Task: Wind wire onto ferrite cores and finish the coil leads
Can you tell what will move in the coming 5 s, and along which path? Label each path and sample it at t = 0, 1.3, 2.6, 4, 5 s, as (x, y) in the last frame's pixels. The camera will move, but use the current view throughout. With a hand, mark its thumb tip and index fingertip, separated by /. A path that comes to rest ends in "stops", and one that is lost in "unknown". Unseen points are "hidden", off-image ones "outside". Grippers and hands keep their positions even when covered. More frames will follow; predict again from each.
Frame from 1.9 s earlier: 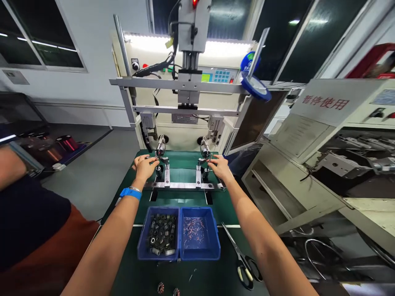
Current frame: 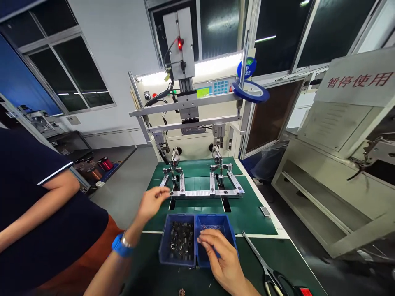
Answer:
small grey metal sleeve: hidden hidden hidden outside (188, 259)
small grey metal sleeve: (171, 193) (174, 167) hidden hidden hidden
small grey metal sleeve: (199, 239) (220, 166) hidden hidden hidden
left hand: (167, 192)/(171, 192) (174, 168)/(172, 168) (117, 275)/(119, 271) outside outside
right hand: (207, 242)/(199, 241) (219, 166)/(222, 166) outside outside (192, 270)/(188, 265)

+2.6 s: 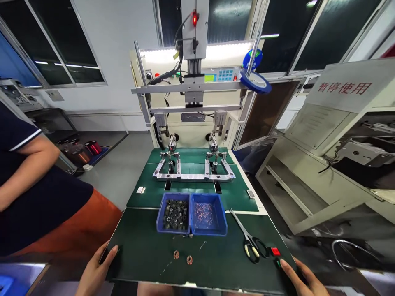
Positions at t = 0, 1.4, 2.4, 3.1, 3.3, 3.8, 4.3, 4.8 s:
copper-wound core: (189, 260) outside (164, 261) (188, 274) (188, 276) (187, 282) (188, 279) (192, 287)
small grey metal sleeve: hidden outside (184, 226) hidden hidden hidden hidden hidden
left hand: (116, 241)/(116, 239) (195, 289)/(199, 291) (157, 255)/(162, 253) (182, 268)/(181, 269) (181, 271)/(180, 270) (182, 279)/(183, 273) (185, 284)/(183, 267) (184, 273)/(196, 269)
right hand: (281, 254)/(282, 255) (202, 269)/(203, 288) (187, 234)/(184, 230) (194, 267)/(189, 256) (192, 278)/(185, 261) (192, 271)/(187, 279) (194, 267)/(188, 271) (195, 272)/(191, 282)

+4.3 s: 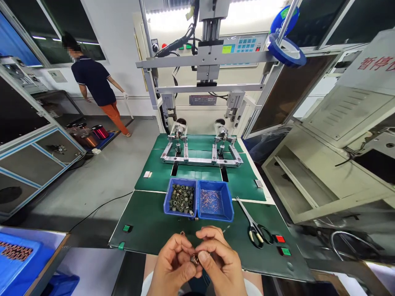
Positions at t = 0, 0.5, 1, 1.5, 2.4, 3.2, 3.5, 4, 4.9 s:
scissors with black and cream handles: (253, 227) (253, 227) (253, 227) (253, 227) (263, 229) (236, 224) (235, 222) (255, 227) (255, 227)
copper-wound core: (195, 260) (200, 267) (203, 271) (205, 258) (207, 238) (217, 212) hidden hidden (152, 220)
copper-wound core: (182, 234) (182, 234) (182, 234) (182, 234) (182, 234) (182, 234) (182, 234) (182, 234) (194, 251)
left hand: (194, 266)/(191, 250) (193, 256)/(204, 252) (202, 278)/(204, 266) (215, 274)/(216, 280) (208, 229)/(209, 235) (222, 206)/(216, 215) (223, 207)/(215, 215) (154, 216)/(155, 218) (193, 245)/(194, 247)
right hand: (202, 251)/(196, 254) (204, 256)/(198, 264) (207, 259)/(205, 267) (209, 257)/(210, 269) (267, 231)/(261, 225) (241, 233)/(229, 222) (237, 229)/(230, 222) (238, 237)/(231, 234) (198, 249)/(194, 252)

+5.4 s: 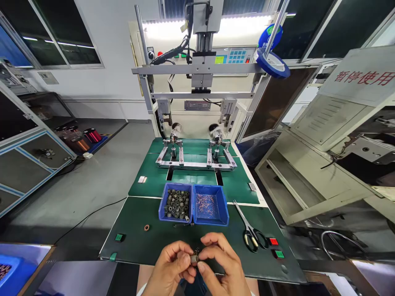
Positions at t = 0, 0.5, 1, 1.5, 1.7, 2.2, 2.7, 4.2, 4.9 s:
scissors with black and cream handles: (249, 229) (249, 229) (249, 229) (249, 229) (249, 229) (249, 229) (249, 229) (249, 229) (257, 237)
copper-wound core: (192, 260) (177, 243) (169, 241) (187, 250) (188, 252) hidden hidden (210, 248) (204, 237)
small grey metal sleeve: (196, 259) (189, 236) (180, 215) hidden hidden hidden hidden hidden hidden
left hand: (190, 253)/(191, 254) (174, 241)/(176, 242) (165, 236)/(167, 233) (184, 244)/(183, 243) (184, 244)/(185, 245) (189, 255)/(200, 245) (203, 259)/(205, 266) (208, 251)/(210, 259) (206, 224)/(207, 230)
right hand: (203, 258)/(200, 258) (195, 235)/(191, 233) (181, 230)/(176, 223) (196, 244)/(190, 236) (194, 256)/(185, 242) (195, 253)/(191, 259) (201, 252)/(197, 259) (223, 240)/(217, 226) (260, 242)/(254, 233)

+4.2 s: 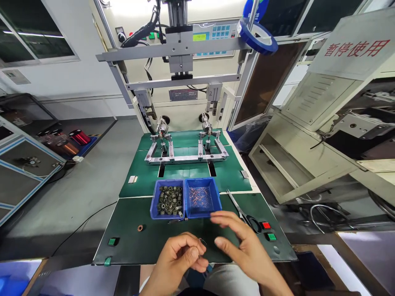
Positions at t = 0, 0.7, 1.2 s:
scissors with black and cream handles: (242, 215) (250, 224) (224, 220)
copper-wound core: (202, 243) (196, 232) (205, 213)
left hand: (199, 247)/(203, 254) (197, 220)/(199, 226) (208, 206)/(206, 215)
right hand: (216, 234)/(209, 220) (253, 228)/(248, 220) (229, 233)/(218, 221)

